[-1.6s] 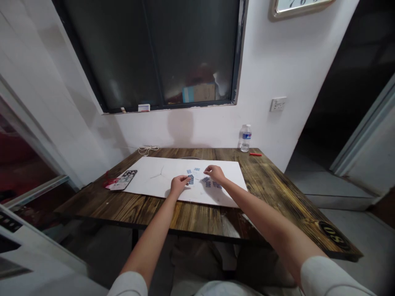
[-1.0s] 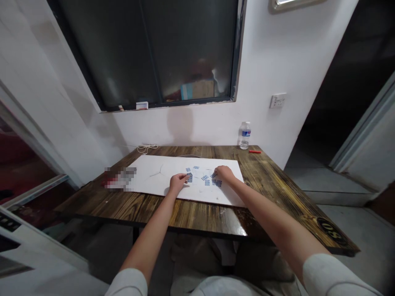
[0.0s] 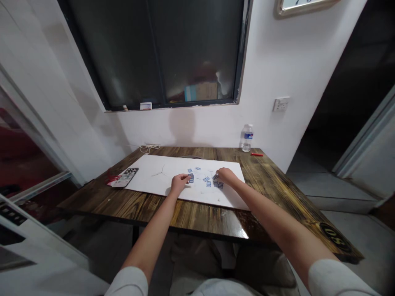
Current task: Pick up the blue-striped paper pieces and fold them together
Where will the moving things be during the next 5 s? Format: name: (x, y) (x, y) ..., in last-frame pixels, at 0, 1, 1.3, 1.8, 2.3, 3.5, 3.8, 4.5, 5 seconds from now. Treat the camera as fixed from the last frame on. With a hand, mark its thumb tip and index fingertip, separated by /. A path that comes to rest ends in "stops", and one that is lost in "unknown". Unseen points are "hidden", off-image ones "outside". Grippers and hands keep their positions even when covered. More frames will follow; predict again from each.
blue-striped paper piece: (220, 186) (220, 186) (220, 186) (220, 186) (220, 186) (220, 186) (220, 185) (218, 180) (199, 179)
right hand: (220, 175)/(219, 176) (221, 173)/(216, 172) (212, 170)/(210, 171) (195, 179)/(197, 179) (192, 181)/(195, 179) (219, 183)/(221, 180) (219, 189)/(221, 183) (218, 182)/(218, 178) (198, 179)/(200, 177)

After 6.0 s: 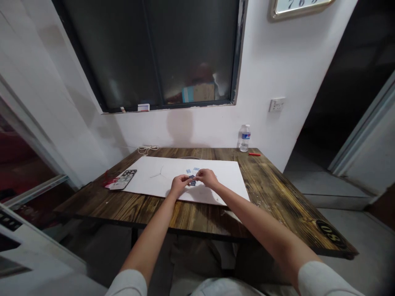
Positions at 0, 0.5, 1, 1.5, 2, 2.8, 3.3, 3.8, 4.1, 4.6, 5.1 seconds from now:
blue-striped paper piece: (214, 184) (214, 184) (214, 184) (214, 184) (214, 184) (214, 184) (205, 182) hidden hidden hidden hidden
right hand: (194, 178)/(196, 179) (198, 175)/(202, 178) (209, 173)/(211, 177) (220, 194)/(219, 188) (221, 195)/(219, 193) (222, 195)/(219, 191) (207, 185)/(205, 185) (196, 180)/(192, 181) (195, 182)/(189, 181) (198, 189)/(191, 179) (207, 193)/(207, 192)

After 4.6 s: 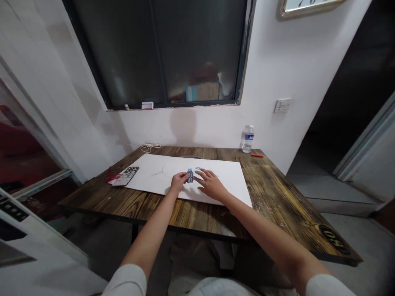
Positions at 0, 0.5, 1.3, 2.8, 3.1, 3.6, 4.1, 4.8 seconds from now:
stack of blue-striped paper pieces: (190, 177) (190, 176) (191, 176) (194, 180) (196, 180) (197, 184) (194, 182) (189, 180)
left hand: (191, 174)/(190, 175) (191, 174)/(189, 174) (192, 174)/(190, 174) (196, 178)/(192, 178) (198, 181)/(194, 182) (197, 185)/(196, 186) (194, 184)/(192, 184) (191, 182)/(188, 182)
right hand: (199, 188)/(192, 178) (207, 192)/(208, 192) (206, 189)/(208, 191) (197, 180)/(198, 182) (199, 182)/(198, 183) (201, 185)/(199, 188) (199, 182)/(198, 183) (215, 185)/(215, 181)

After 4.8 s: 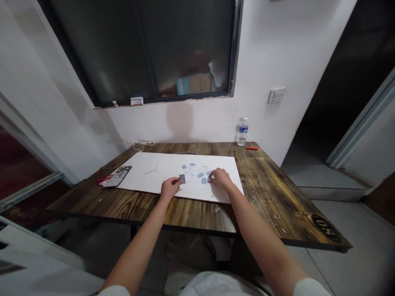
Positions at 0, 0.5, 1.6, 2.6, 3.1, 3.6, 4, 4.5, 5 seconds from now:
left hand: (184, 180)/(181, 180) (184, 181)/(182, 181) (189, 185)/(187, 186) (187, 183)/(184, 183) stops
right hand: (209, 181)/(209, 177) (205, 175)/(204, 174) (187, 182)/(192, 184) (200, 172)/(202, 173) (209, 190)/(208, 183) (210, 189)/(208, 183) (194, 180)/(198, 179) (191, 179)/(184, 178) (191, 183)/(181, 178)

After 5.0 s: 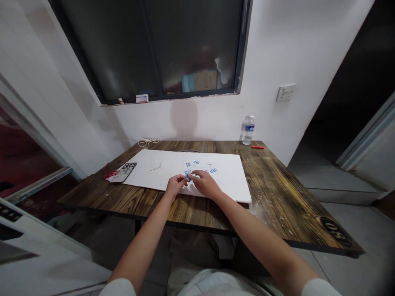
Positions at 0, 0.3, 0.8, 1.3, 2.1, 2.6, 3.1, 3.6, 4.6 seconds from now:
stack of blue-striped paper pieces: (188, 176) (187, 175) (185, 174) (186, 174) (194, 181) (194, 181) (195, 175) (216, 160) (217, 160)
left hand: (190, 178)/(189, 180) (189, 177)/(187, 178) (187, 176)/(185, 177) (188, 177)/(185, 178) (193, 183)/(191, 184) (195, 186)/(192, 186) (193, 181)/(192, 181) (197, 187)/(197, 175) (192, 193)/(196, 194)
right hand: (195, 180)/(186, 175) (199, 179)/(187, 174) (207, 175)/(207, 173) (208, 180)/(208, 176) (194, 178)/(198, 178) (193, 179)/(198, 178) (195, 177)/(199, 178) (215, 160)/(217, 162) (216, 160)/(218, 162)

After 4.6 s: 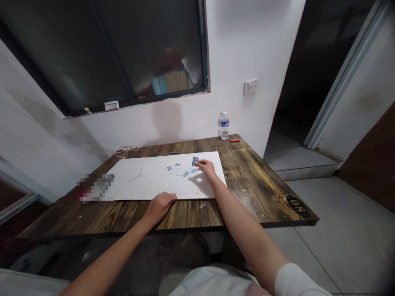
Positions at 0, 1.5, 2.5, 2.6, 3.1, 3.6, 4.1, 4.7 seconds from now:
stack of blue-striped paper pieces: (195, 161) (195, 161) (192, 164) (192, 164) (192, 165) (188, 168) (196, 160) (198, 159)
blue-striped paper piece: (186, 173) hidden hidden hidden (181, 167) (185, 168) hidden hidden
left hand: (174, 200)/(178, 199) (187, 172)/(185, 174) (183, 172)/(183, 174) (182, 172)/(183, 172) (183, 168)/(184, 167) (187, 170)/(183, 166) (190, 173)/(190, 166) (191, 177)/(190, 179)
right hand: (193, 162)/(196, 163) (195, 162)/(195, 162) (193, 165)/(193, 165) (193, 165)/(194, 165) (193, 165)/(193, 165) (190, 169)/(190, 169) (197, 161)/(197, 161) (199, 159)/(199, 160)

